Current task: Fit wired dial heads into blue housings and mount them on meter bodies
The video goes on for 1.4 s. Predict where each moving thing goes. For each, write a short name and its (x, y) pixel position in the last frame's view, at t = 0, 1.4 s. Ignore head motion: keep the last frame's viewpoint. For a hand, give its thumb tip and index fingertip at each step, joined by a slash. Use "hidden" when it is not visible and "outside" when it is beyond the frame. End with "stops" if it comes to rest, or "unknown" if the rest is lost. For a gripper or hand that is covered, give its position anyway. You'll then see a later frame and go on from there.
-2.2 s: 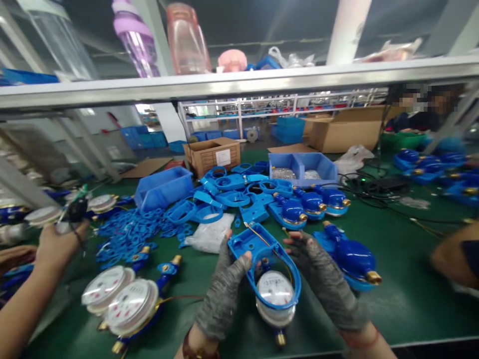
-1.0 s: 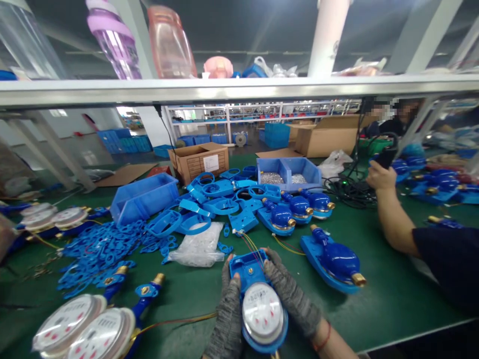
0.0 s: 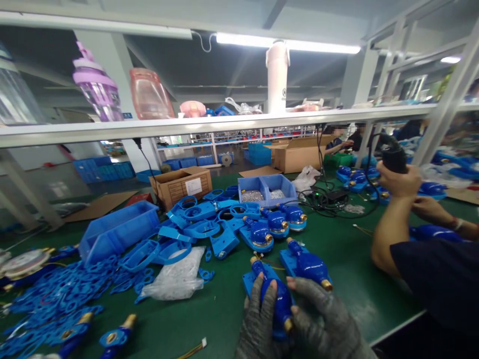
blue plastic housing: (258, 297) (268, 302)
water meter with white dial: (274, 297) (278, 285)
water meter with white dial: (116, 341) outside
left hand: (289, 327)/(271, 283) outside

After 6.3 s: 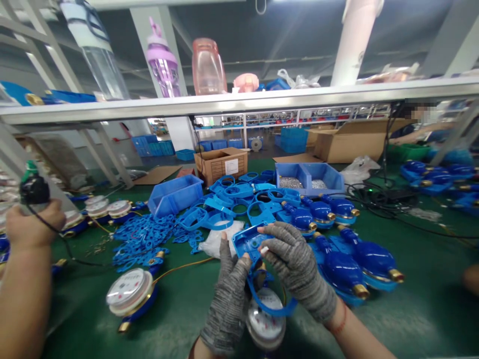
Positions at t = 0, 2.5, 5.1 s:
blue plastic housing: (260, 267) (255, 264) (268, 301)
left hand: (246, 256)/(228, 233) (266, 280)/(219, 254) (258, 270)/(252, 255)
right hand: (268, 251)/(261, 249) (283, 249)/(288, 249) (279, 262)/(274, 258)

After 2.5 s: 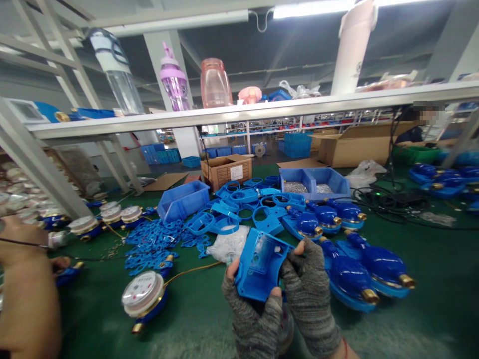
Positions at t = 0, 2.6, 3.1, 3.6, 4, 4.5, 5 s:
blue plastic housing: (262, 265) (275, 304) (278, 305) (275, 277) (279, 275) (275, 307) (275, 309)
water meter with white dial: (284, 329) (278, 312) (278, 312) (292, 293) (287, 303) (279, 319) (278, 319)
left hand: (272, 281)/(227, 257) (265, 273)/(259, 258) (267, 273)/(261, 258) unknown
right hand: (289, 251)/(293, 251) (285, 265)/(281, 262) (293, 268)/(290, 263) (291, 272)/(282, 260) (293, 266)/(283, 260) (293, 269)/(286, 265) (288, 266)/(282, 261)

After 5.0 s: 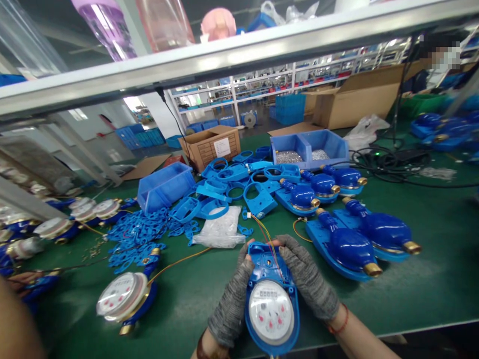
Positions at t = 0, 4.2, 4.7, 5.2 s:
blue plastic housing: (269, 294) hidden (327, 257) (327, 257)
water meter with white dial: (271, 312) hidden (339, 243) (339, 243)
water meter with white dial: (125, 298) (125, 298) (128, 294) (209, 299)

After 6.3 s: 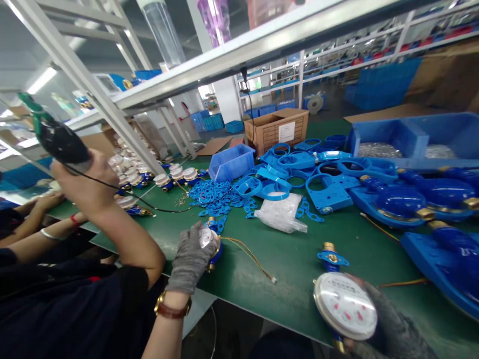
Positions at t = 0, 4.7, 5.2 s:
water meter with white dial: (207, 242) (252, 252) (252, 252)
left hand: (213, 237)/(199, 225) (280, 221)/(278, 216) unknown

